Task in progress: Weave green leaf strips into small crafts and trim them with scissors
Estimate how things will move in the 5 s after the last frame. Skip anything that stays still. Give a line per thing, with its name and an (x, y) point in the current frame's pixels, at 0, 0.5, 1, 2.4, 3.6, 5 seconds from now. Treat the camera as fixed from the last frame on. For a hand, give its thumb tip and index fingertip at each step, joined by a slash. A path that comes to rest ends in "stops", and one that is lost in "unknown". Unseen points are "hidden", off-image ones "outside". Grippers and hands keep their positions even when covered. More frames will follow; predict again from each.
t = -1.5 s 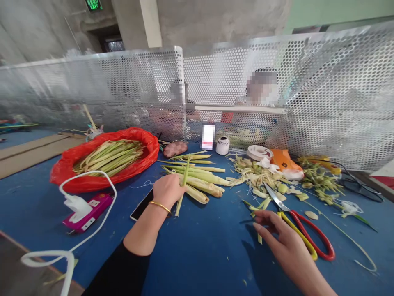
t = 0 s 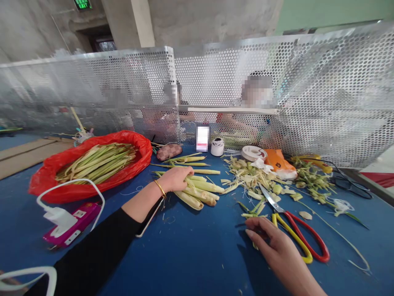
slender yellow-green leaf shoot: (191, 164) (191, 164) (193, 161) (237, 221) (233, 226) (235, 210)
long green leaf shoot: hidden hidden hidden (185, 152) (184, 248) (184, 248)
left hand: (183, 182)/(194, 175) (184, 197)/(196, 182) (202, 161)/(201, 158) (191, 150)/(189, 147) (197, 173)/(200, 170) (249, 233)/(246, 231)
right hand: (247, 229)/(244, 226) (246, 230)/(243, 229) (246, 229)/(243, 228) (263, 217)/(256, 217) (264, 222)/(257, 225) (245, 238)/(253, 251)

